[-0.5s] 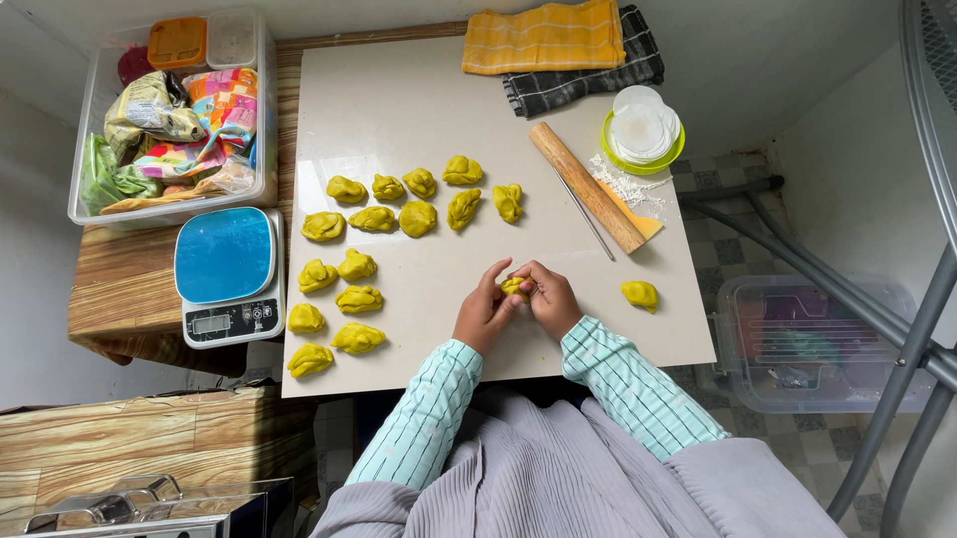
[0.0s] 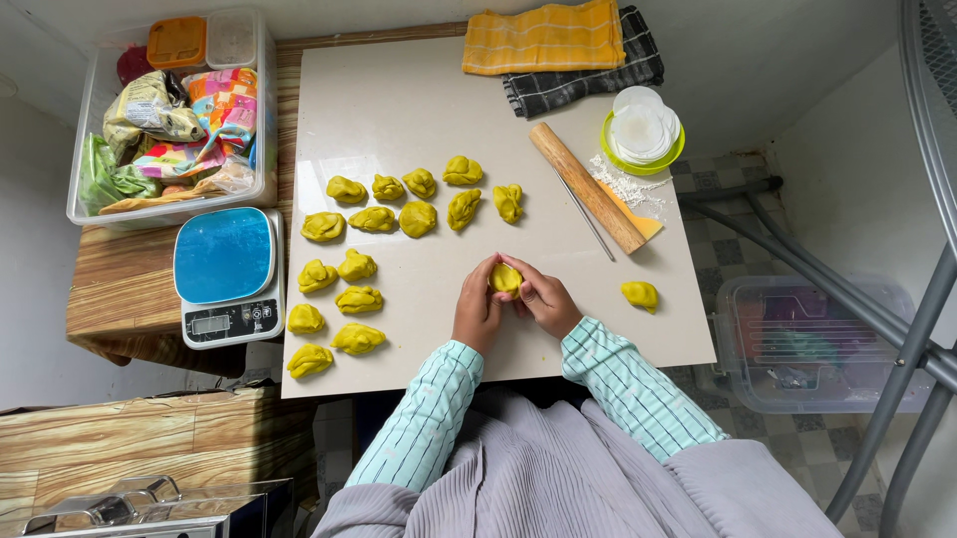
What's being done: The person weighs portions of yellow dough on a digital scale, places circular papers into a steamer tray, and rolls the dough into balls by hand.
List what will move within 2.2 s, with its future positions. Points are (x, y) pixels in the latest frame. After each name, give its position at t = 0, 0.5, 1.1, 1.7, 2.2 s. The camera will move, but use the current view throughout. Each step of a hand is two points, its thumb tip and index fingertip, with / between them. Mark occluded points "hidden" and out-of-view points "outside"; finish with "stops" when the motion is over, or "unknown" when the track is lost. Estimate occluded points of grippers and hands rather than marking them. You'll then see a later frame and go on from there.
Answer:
left hand: (506, 290)/(494, 253) (496, 288)/(500, 272) (502, 284)/(489, 249) (516, 288)/(512, 258) (522, 298)/(515, 265)
right hand: (523, 283)/(502, 261) (510, 297)/(494, 262) (518, 287)/(512, 251) (529, 275)/(514, 268) (506, 293)/(515, 266)

